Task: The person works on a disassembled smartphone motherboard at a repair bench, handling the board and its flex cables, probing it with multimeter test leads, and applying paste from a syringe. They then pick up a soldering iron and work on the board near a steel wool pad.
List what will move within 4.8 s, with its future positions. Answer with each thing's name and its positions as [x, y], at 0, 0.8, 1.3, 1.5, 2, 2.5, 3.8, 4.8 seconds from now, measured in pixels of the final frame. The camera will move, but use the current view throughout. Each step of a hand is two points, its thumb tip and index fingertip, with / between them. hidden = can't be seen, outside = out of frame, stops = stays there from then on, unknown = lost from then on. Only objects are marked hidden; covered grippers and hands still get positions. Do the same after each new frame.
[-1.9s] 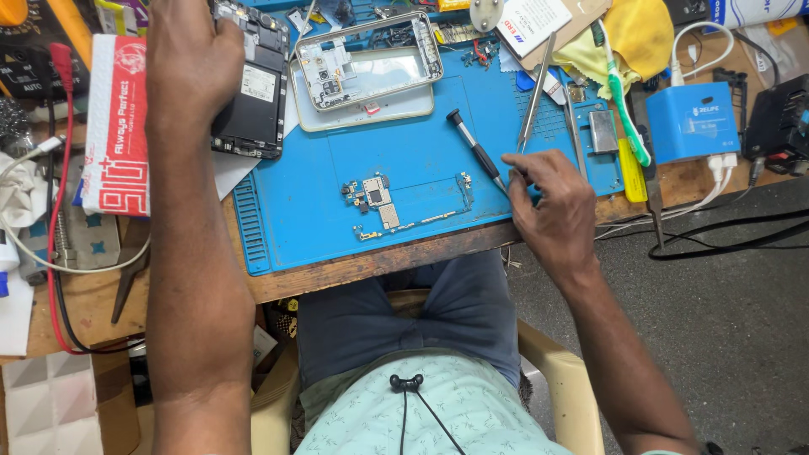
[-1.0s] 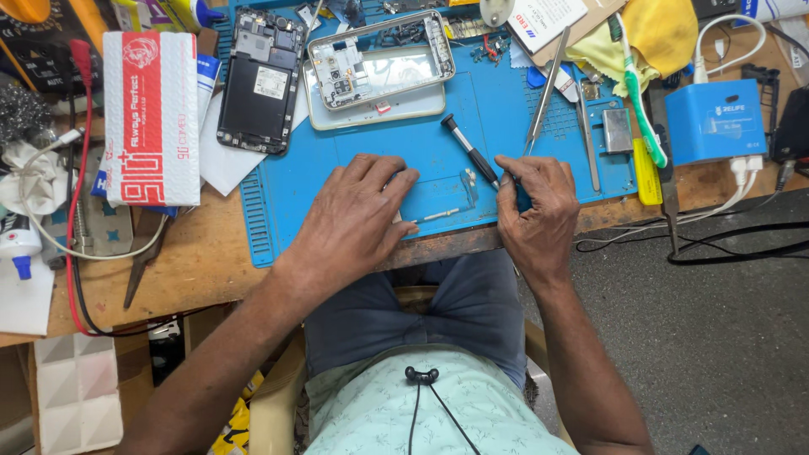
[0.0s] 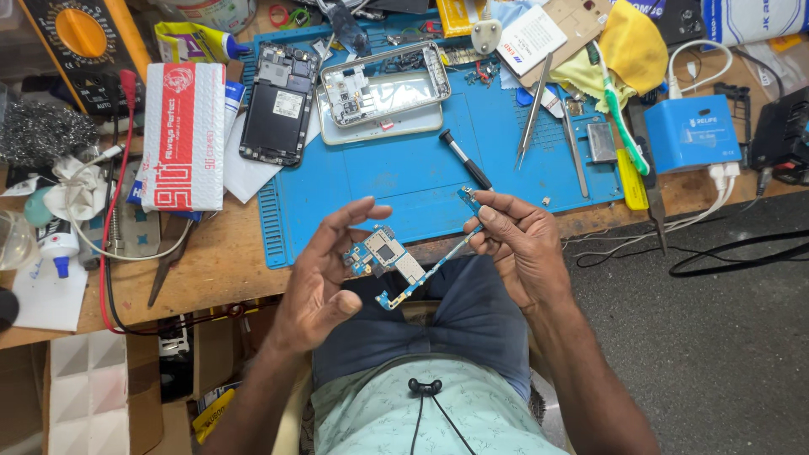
blue smartphone motherboard: [394, 257] [368, 331] [378, 339] [378, 340] [409, 352] [413, 351] [423, 149] [367, 312]
left hand: [347, 294]/[369, 203] [415, 248]/[421, 234] [417, 253]/[422, 239] [419, 252]/[424, 238] [404, 255]/[415, 232] [407, 251]/[411, 238] [410, 249]/[407, 244] [352, 214]/[391, 212]
right hand: [488, 213]/[479, 197] [451, 257]/[436, 240] [452, 260]/[437, 245] [451, 262]/[435, 245] [451, 251]/[434, 236] [446, 243]/[432, 235] [445, 242]/[431, 233] [442, 233]/[437, 220]

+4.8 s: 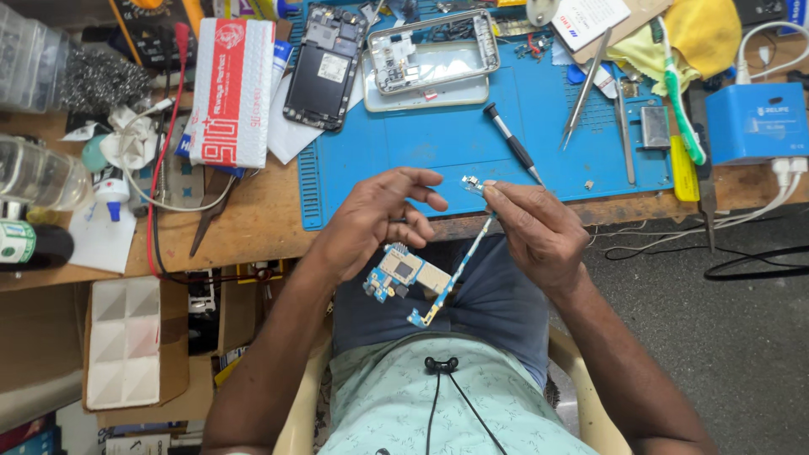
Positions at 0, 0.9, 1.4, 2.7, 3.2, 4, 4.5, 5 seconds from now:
blue smartphone motherboard: [415, 270] [460, 224] [466, 224] [455, 217] [449, 214] [443, 216] [456, 216] [496, 192]
left hand: [404, 176]/[440, 178] [423, 150]/[415, 138] [423, 153]/[412, 141] [420, 144]/[411, 131] [419, 137]/[410, 120] [413, 138]/[404, 127] [410, 144]/[401, 134] [416, 142]/[421, 111]
right hand: [491, 203]/[488, 188] [472, 144]/[442, 130] [470, 160]/[437, 136] [463, 168]/[463, 141] [466, 166]/[467, 138] [460, 181]/[465, 145] [481, 236]/[472, 217] [524, 202]/[523, 183]

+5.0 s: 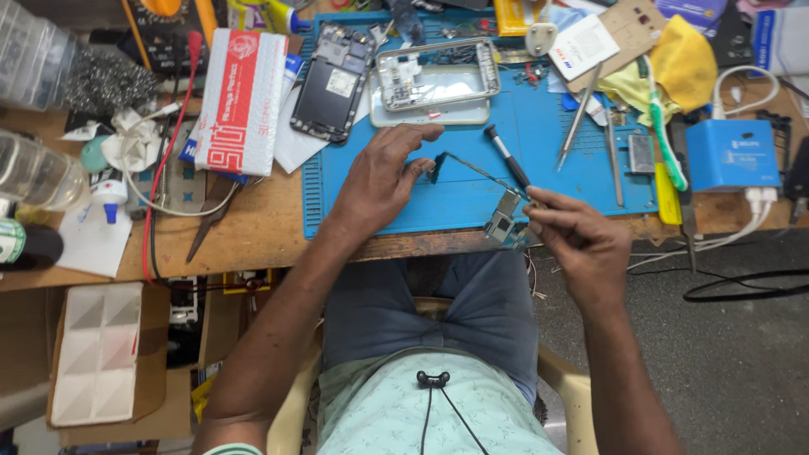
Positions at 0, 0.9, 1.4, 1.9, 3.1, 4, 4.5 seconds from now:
blue smartphone motherboard: [503, 215] [459, 178] [443, 140] [443, 152] [463, 153] [470, 152] [480, 147]
white USB charging cable: [714, 245] [714, 245] [663, 263] [616, 287] [573, 364] [626, 353] [635, 375]
left hand: [430, 165]/[436, 136] [387, 198]/[394, 203] [381, 189]/[387, 190] [382, 198]/[383, 200] [528, 391]/[531, 391] [460, 242]/[456, 227] [496, 241]/[492, 231]
right hand: [531, 225]/[531, 208] [590, 202]/[623, 163] [679, 259]/[686, 253] [591, 291]/[594, 306] [696, 373]/[711, 343] [538, 285]/[540, 271] [518, 264]/[527, 262]

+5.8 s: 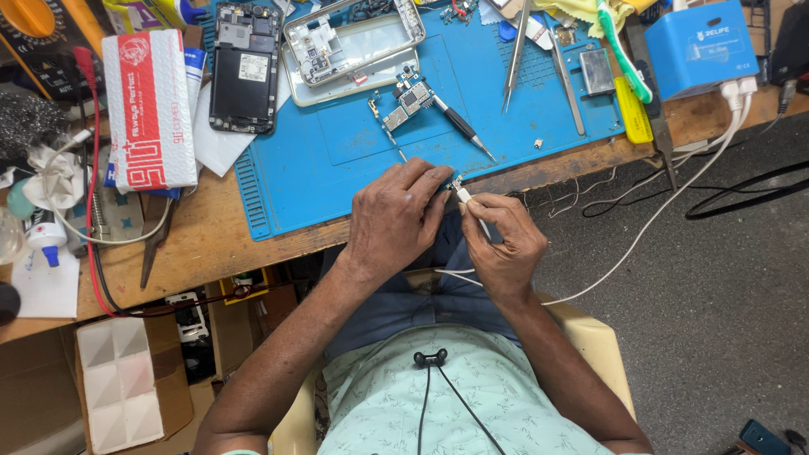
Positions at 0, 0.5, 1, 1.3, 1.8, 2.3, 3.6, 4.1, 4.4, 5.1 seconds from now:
blue smartphone motherboard: [407, 105] [404, 106] [392, 98] [392, 113] [386, 116] [381, 105] stops
white USB charging cable: [588, 291] [586, 283] [579, 285] [569, 264] stops
orange multimeter with rotary dial: [29, 15] [29, 15] [29, 15] [29, 15] [29, 15] [29, 15] [29, 15] outside outside outside
left hand: [445, 194]/[446, 174] [444, 193]/[444, 173] [424, 188]/[422, 163] [415, 205]/[406, 184] [408, 214]/[393, 180] [360, 243]/[347, 236] [156, 214]/[117, 200] outside [33, 2]/[9, 1] outside
right hand: [464, 208]/[470, 205] [461, 207]/[465, 200] [460, 230]/[480, 203] [489, 232]/[498, 212] [490, 191]/[501, 172] [530, 241]/[516, 229] [566, 152]/[566, 129] [276, 239]/[237, 217] [367, 234]/[349, 211] [442, 207]/[433, 186]

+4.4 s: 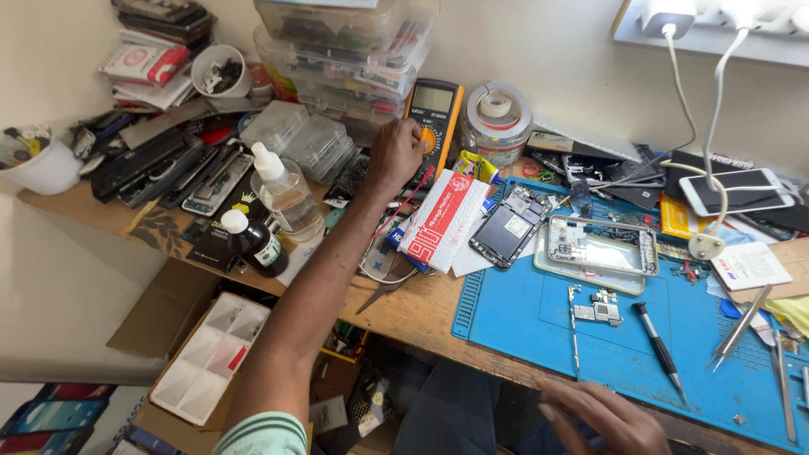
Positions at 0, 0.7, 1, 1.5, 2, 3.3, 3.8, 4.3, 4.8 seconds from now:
red multimeter test lead probe: hidden hidden hidden hidden hidden [506, 446] outside [559, 317] [541, 311]
black multimeter test lead probe: hidden hidden hidden hidden hidden outside outside [737, 402] [793, 342]
left hand: [426, 143]/[417, 138] [434, 135]/[431, 138] [415, 134]/[428, 137] [442, 131]/[448, 131] [364, 344]/[338, 328] outside/[522, 447] [581, 450]/[600, 414] [602, 326]/[595, 316] [583, 318]/[574, 307]
right hand: [546, 411]/[542, 381] [585, 423]/[588, 397] [592, 425]/[593, 401] [615, 432]/[616, 411] outside/[585, 431] outside/[562, 421] outside/[617, 446] [692, 372]/[695, 357] [798, 307]/outside

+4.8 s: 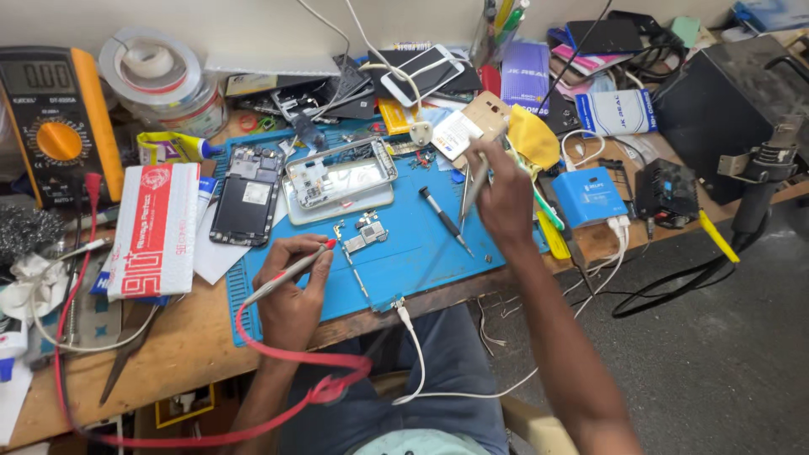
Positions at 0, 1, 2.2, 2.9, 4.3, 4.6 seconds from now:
red multimeter test lead probe: [291, 270] [296, 271] [293, 273] [348, 283] [342, 273] [344, 273]
black multimeter test lead probe: [475, 185] [483, 176] [466, 241] [434, 260] [467, 259] [469, 272]
white ERD phone battery: [456, 134] [449, 174] [441, 246] [430, 229] [436, 242] [434, 242]
left hand: [331, 253]/[318, 248] [334, 252]/[324, 243] [333, 255]/[327, 242] [373, 260]/[366, 249] [366, 247]/[352, 246] [369, 251]/[358, 247]
right hand: [467, 157]/[475, 147] [458, 184]/[459, 173] [448, 234]/[451, 209] [409, 250]/[407, 233] [432, 274]/[453, 238] [443, 266]/[447, 226]

